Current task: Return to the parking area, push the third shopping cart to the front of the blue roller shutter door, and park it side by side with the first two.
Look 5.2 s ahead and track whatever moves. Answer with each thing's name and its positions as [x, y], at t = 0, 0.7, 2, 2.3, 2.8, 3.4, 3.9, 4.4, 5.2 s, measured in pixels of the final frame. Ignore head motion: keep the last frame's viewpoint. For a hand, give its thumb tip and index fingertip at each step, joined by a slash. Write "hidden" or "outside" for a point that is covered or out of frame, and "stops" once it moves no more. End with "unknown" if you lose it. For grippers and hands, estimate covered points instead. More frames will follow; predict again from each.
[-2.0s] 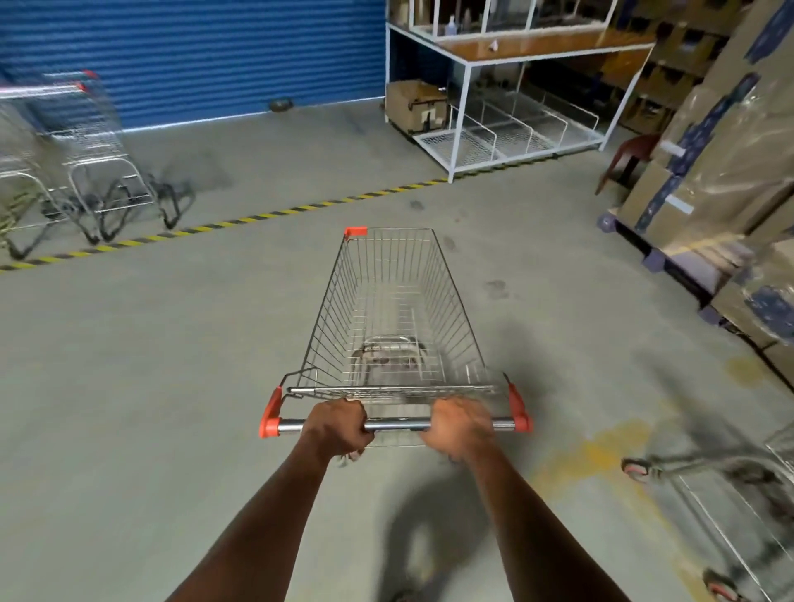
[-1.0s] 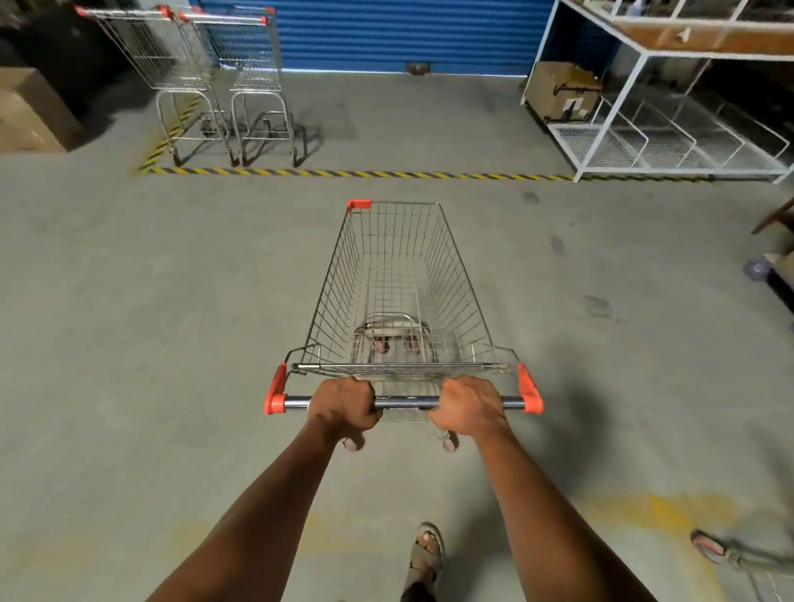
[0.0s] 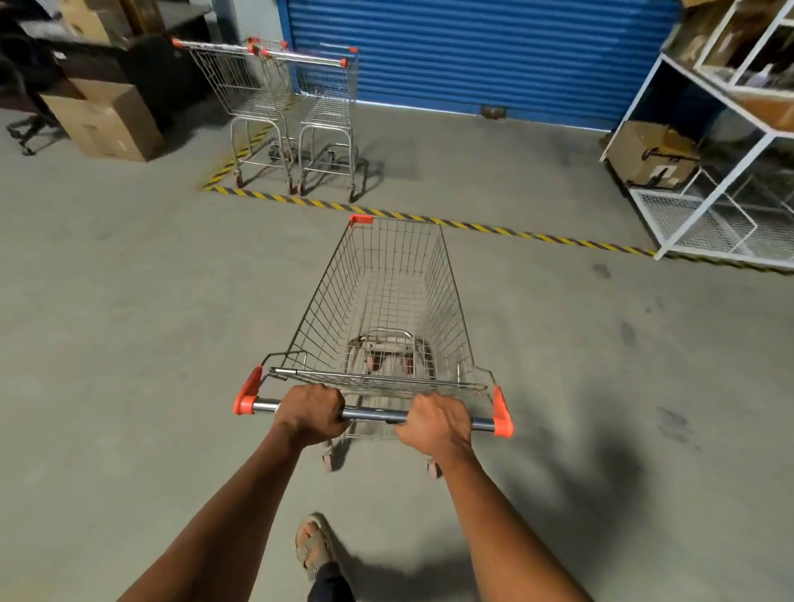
wire shopping cart with one orange front corner: [387, 317] [350, 177] [370, 67] [377, 55] [388, 42] [391, 33] [393, 31] [394, 31] [390, 25]
left hand: [348, 416]/[327, 415] [340, 254]/[327, 254] [360, 117]/[354, 120] [366, 101]/[360, 104] [375, 83]/[370, 85] [379, 70]/[374, 73] [381, 68]/[376, 71] [381, 68]/[376, 70] [396, 60]/[398, 58]
right hand: [404, 421]/[419, 422] [375, 260]/[389, 262] [380, 120]/[389, 125] [385, 103]/[394, 108] [395, 86]/[401, 89] [395, 74]/[402, 79] [398, 72]/[405, 76] [398, 72]/[405, 76] [410, 66]/[413, 67]

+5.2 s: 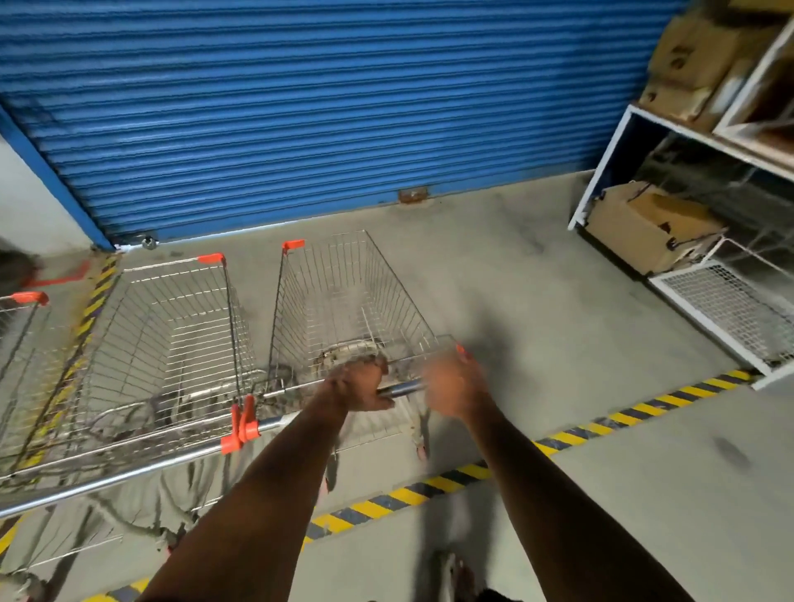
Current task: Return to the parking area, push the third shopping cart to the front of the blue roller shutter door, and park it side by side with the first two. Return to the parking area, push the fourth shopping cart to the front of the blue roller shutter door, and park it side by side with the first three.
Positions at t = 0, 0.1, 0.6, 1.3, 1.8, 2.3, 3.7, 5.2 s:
wire shopping cart with one orange front corner: [347, 325] [347, 330] [333, 345] stops
left hand: [393, 400]/[383, 371] [423, 387]/[416, 364] [676, 486]/[665, 474] unknown
right hand: [433, 397]/[432, 381] [457, 398]/[457, 382] outside unknown

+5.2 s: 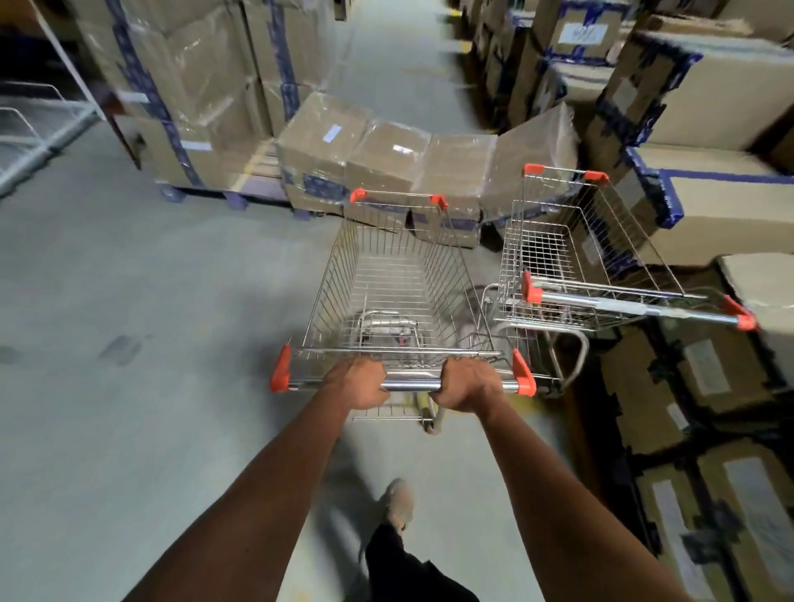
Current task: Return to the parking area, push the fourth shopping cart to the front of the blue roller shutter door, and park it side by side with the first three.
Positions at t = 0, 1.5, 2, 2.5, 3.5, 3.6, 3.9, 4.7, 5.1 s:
wire shopping cart with two orange front corners: [395, 298] [318, 573] outside outside outside outside outside outside outside
left hand: [384, 391]/[372, 393] outside outside outside outside outside outside outside outside
right hand: [435, 392]/[451, 384] outside outside outside outside outside outside outside outside

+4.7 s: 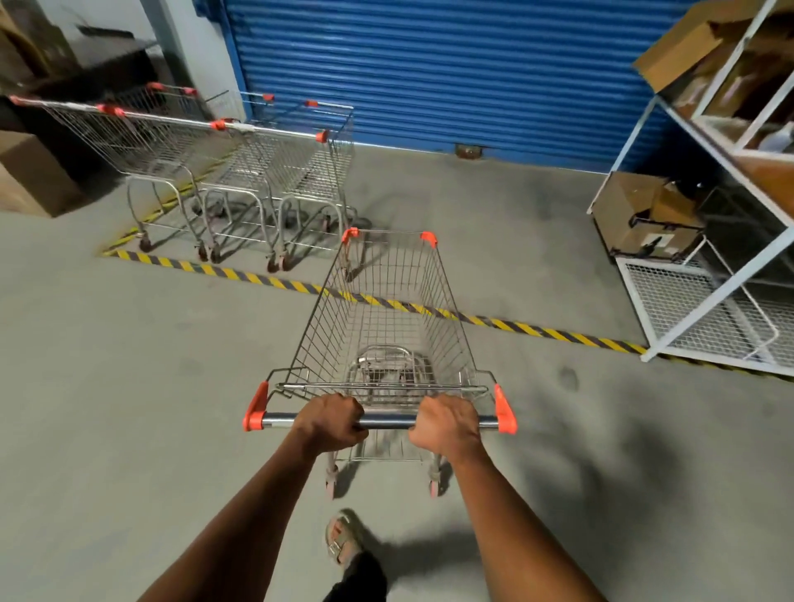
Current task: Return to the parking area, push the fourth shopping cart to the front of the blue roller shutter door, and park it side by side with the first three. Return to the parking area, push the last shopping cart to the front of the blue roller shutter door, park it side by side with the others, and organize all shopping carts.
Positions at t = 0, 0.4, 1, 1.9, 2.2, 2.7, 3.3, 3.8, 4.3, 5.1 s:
wire shopping cart with two orange front corners: [388, 329] [376, 226] [374, 151] [385, 92] [387, 87] [393, 88] [392, 88] [383, 76] [390, 97] hidden
left hand: [364, 426]/[351, 428] [358, 315]/[353, 317] [363, 228]/[357, 230] [378, 152]/[374, 156] [379, 146]/[375, 149] [380, 145]/[373, 147] [375, 144]/[375, 145] [400, 129]/[400, 126] [473, 147]/[477, 149] [652, 452]/[672, 457]
right hand: [420, 429]/[430, 427] [404, 317]/[412, 318] [393, 227]/[401, 230] [399, 152]/[406, 155] [400, 147]/[406, 151] [402, 147]/[408, 151] [399, 149]/[406, 151] [416, 138]/[419, 132] [482, 177]/[497, 169] [628, 554]/[685, 585]

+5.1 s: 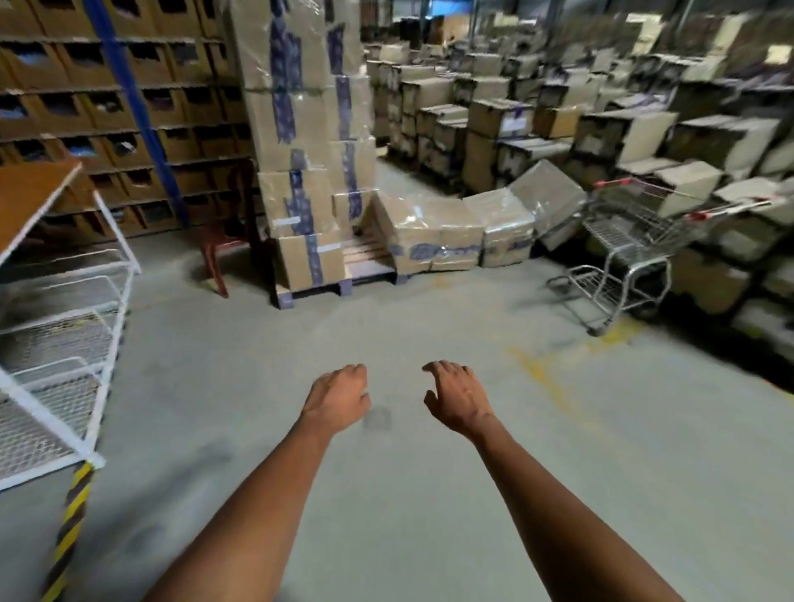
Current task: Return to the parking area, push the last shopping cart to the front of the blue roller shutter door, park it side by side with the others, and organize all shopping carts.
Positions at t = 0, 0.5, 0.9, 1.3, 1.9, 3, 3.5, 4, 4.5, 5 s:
wire shopping cart with white handle sleeve: [635, 236] [635, 236] [635, 236] [635, 236] [635, 236] [636, 231] [646, 241] [652, 262] [672, 282] [713, 321]
left hand: [365, 392]/[361, 382] [531, 283]/[535, 280] [619, 253]/[619, 250] [682, 219]/[682, 217] [735, 203]/[736, 199] [736, 212]/[724, 217] [760, 224]/[747, 231] outside outside outside
right hand: [434, 397]/[429, 371] [577, 303]/[578, 288] [650, 273]/[653, 261] [709, 242]/[709, 232] [750, 210]/[751, 203] [746, 214]/[744, 214] [769, 223]/[769, 226] outside outside outside

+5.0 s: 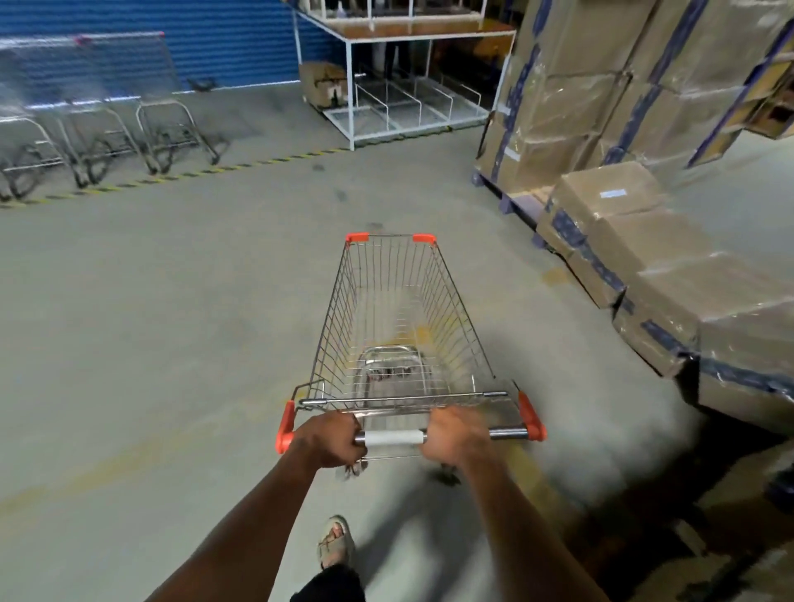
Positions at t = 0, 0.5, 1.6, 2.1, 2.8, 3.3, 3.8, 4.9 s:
wire shopping cart with white handle sleeve: [395, 335] [313, 301] [241, 198] [231, 162] [219, 121] [215, 96] [212, 78] [210, 56]
left hand: [361, 449]/[352, 445] [293, 382]/[284, 384] [193, 227]/[188, 221] [206, 186]/[188, 162] [193, 132]/[182, 120] [195, 102]/[183, 84] [192, 69]/[188, 68] [194, 53]/[190, 52]
right hand: [427, 438]/[438, 430] [346, 369]/[360, 360] [241, 214]/[248, 216] [234, 162]/[239, 164] [215, 111]/[220, 113] [215, 83]/[220, 86] [213, 64]/[218, 67] [213, 40]/[218, 43]

